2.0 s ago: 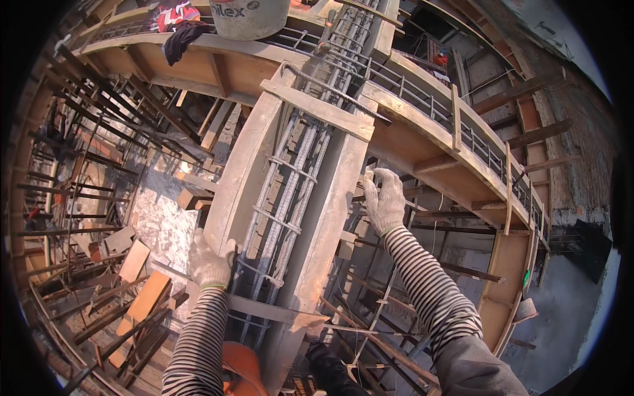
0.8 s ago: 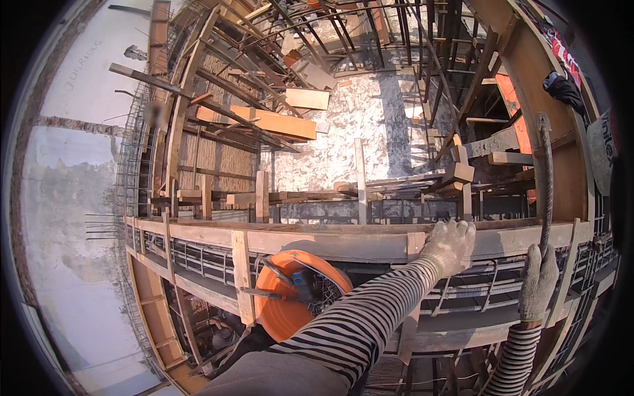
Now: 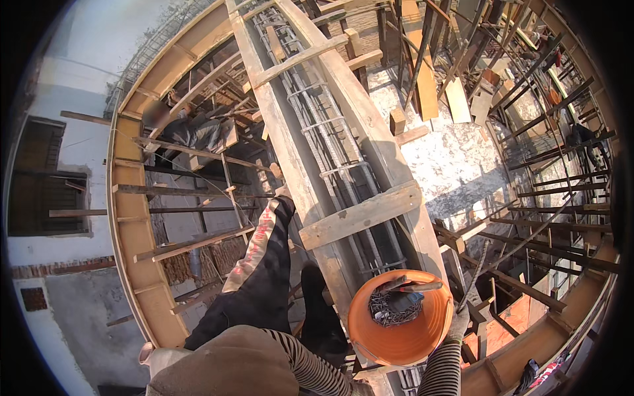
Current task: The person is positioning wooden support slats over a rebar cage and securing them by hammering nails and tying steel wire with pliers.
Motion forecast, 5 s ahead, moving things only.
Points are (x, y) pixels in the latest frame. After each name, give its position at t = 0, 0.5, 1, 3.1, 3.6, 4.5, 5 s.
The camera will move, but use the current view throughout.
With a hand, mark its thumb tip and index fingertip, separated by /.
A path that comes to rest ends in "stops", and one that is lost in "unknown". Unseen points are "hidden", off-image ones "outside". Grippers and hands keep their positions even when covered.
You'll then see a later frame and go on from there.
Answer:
hooked steel crowbar: (475, 274) (479, 278) (454, 151) (396, 97) (404, 123) (404, 114) (398, 101)
long pale wooden slat: hidden hidden (252, 3) (252, 3) (263, 1) (268, 11) (272, 9)
left hand: (356, 389)/(357, 382) (333, 196)/(298, 205) (330, 205)/(293, 208) (243, 26)/(231, 22) (251, 12)/(249, 3) (260, 23)/(259, 17) (263, 24)/(262, 16)
right hand: (452, 302)/(453, 301) (457, 304)/(458, 307) (450, 183)/(458, 194) (377, 118)/(387, 135) (387, 141)/(398, 158) (392, 136)/(401, 150) (386, 119)/(394, 134)

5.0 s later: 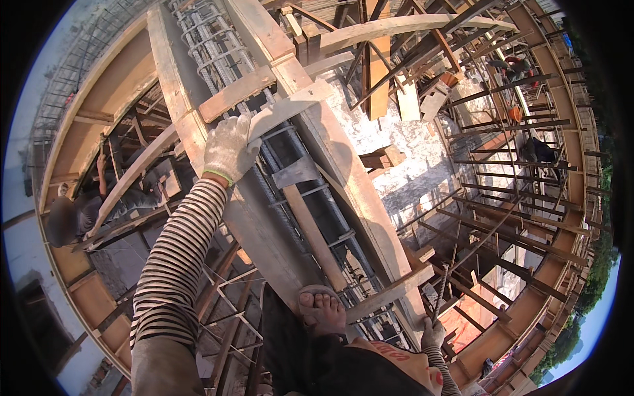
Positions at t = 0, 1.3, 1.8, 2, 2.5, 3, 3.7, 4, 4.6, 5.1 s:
hooked steel crowbar: (439, 297) (338, 214) (234, 229) (193, 182) (219, 149) stops
wooden-handled hatchet: (305, 218) (305, 218) (301, 212) (308, 209) (357, 216) (402, 170) (360, 143) (388, 122) (370, 125) (361, 120)
long pale wooden slat: (277, 112) (262, 125) (249, 128) (249, 128) (271, 122) (272, 120) (272, 121) (273, 122) (274, 122) (268, 124)
left hand: (253, 143)/(247, 114) (262, 139)/(252, 116) (244, 227)/(257, 228) (207, 184)/(214, 195) (252, 124)/(229, 115) (261, 145)/(228, 124) (260, 150)/(230, 134) (255, 147)/(232, 133) stops
right hand: (428, 318)/(429, 324) (354, 254)/(365, 247) (306, 261)/(315, 239) (315, 249)/(329, 229) (353, 259)/(363, 239) (378, 212)/(388, 194) (354, 175)/(367, 162) (368, 152)/(375, 132) (360, 144)/(376, 129) (359, 144)/(374, 134)

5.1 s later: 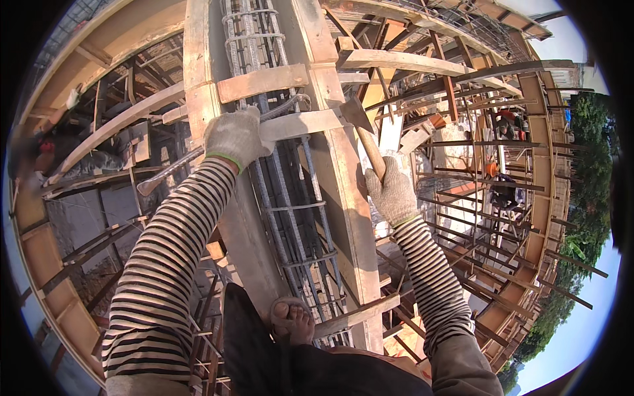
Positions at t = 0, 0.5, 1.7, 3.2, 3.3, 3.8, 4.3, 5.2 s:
hooked steel crowbar: (226, 139) (223, 141) (226, 139) (224, 140) (224, 137) (226, 160) (352, 186) (357, 59)
wooden-handled hatchet: (371, 148) (385, 141) (369, 138) (356, 153) (347, 151) (291, 224) (304, 237) (304, 237)
left hand: (266, 145)/(249, 121) (265, 145)/(247, 123) (268, 145)/(249, 121) (272, 146)/(251, 121) (271, 146)/(249, 122) (241, 169)/(247, 172) (338, 183)/(323, 161) (294, 144)/(275, 120)
right hand: (369, 173)/(382, 166) (378, 166)/(391, 160) (369, 168)/(385, 166) (360, 175)/(373, 173) (343, 196)/(354, 189) (291, 260)/(308, 256) (365, 244)/(371, 224) (390, 37)/(405, 36)

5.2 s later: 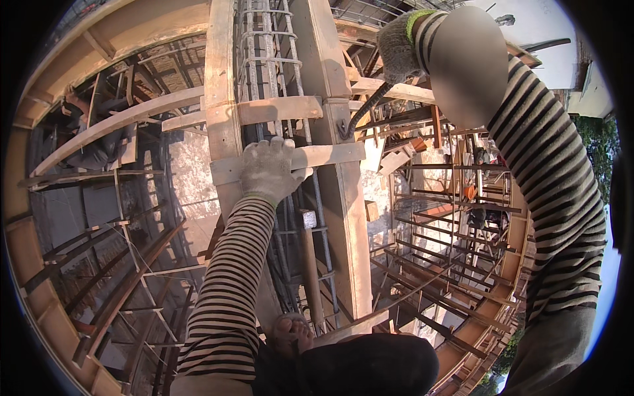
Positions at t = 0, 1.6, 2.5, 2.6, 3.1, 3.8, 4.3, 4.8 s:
hooked steel crowbar: (371, 101) (373, 201) (357, 229) (341, 235) (296, 257) (293, 241) (305, 239) (305, 239)
left hand: (302, 172)/(284, 146) (298, 170)/(278, 141) (296, 150)/(296, 141) (260, 159)/(256, 155) (200, 225)/(206, 225) (213, 168)/(211, 163) (215, 146)/(208, 140) (236, 174)/(231, 164)
right hand: (405, 86)/(415, 84) (387, 245)/(398, 241) (360, 280)/(363, 277) (350, 290)/(351, 289) (341, 282)/(346, 274) (343, 253)/(348, 234) (304, 284)/(310, 271) (311, 278)/(322, 261)

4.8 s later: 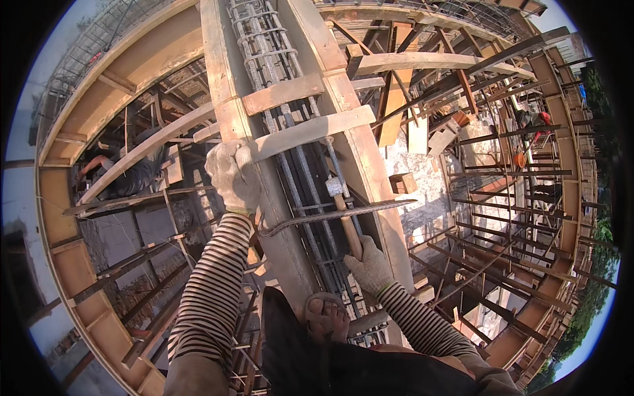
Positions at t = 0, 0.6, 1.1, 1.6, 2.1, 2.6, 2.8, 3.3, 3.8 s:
hooked steel crowbar: (337, 214) (330, 194) (331, 208) (318, 215) stops
wooden-handled hatchet: (348, 224) (342, 251) (423, 213) (405, 168) (407, 170) (425, 164) (410, 163) (384, 188) (334, 180)
long pale wooden slat: (303, 132) (303, 132) (303, 132) (303, 132) (303, 132) (304, 134) (301, 134) (296, 137) (282, 141)
left hand: (254, 154)/(250, 147) (293, 194)/(290, 186) (285, 180)/(280, 167) (231, 176)/(235, 175) (227, 171)/(228, 170) (230, 150)/(231, 148) (239, 150)/(238, 145) (232, 153)/(235, 149) (233, 156)/(233, 153)
right hand: (350, 257)/(362, 239) (360, 286)/(369, 267) (411, 249)/(415, 236) (402, 183)/(403, 170) (401, 189)/(400, 176) (410, 193)/(414, 180) (400, 205)/(408, 183) (379, 231)/(385, 207) (336, 232)/(343, 201)

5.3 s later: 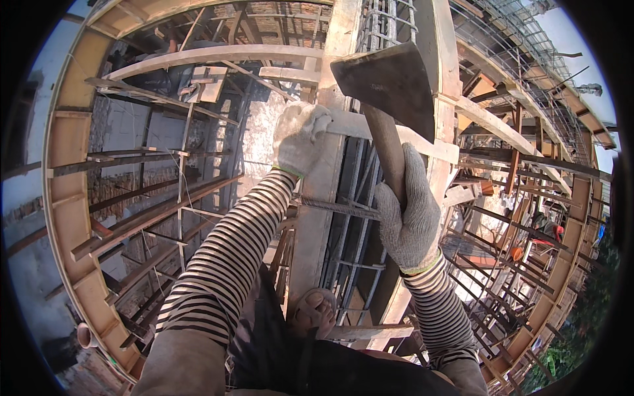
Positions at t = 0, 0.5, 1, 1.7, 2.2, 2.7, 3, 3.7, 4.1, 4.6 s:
wooden-handled hatchet: (386, 134) (366, 140) (462, 180) (459, 155) (455, 156) (463, 172) (462, 177) (454, 189) (448, 205) (447, 210)
left hand: (322, 129)/(316, 111) (317, 133)/(304, 126) (334, 146)/(332, 137) (344, 157)/(337, 136) (313, 51)/(292, 40) (366, 29)/(334, 22) (363, 31)/(329, 21) (352, 36)/(327, 24) (344, 39)/(324, 29) (351, 36)/(327, 27)
right hand: (383, 184)/(402, 142) (376, 188)/(393, 153) (439, 204)/(445, 204) (444, 167)/(443, 162) (437, 163)/(437, 163) (444, 179)/(444, 179) (443, 182)/(445, 183) (435, 186)/(437, 190) (427, 193)/(430, 203) (430, 201)/(433, 209)

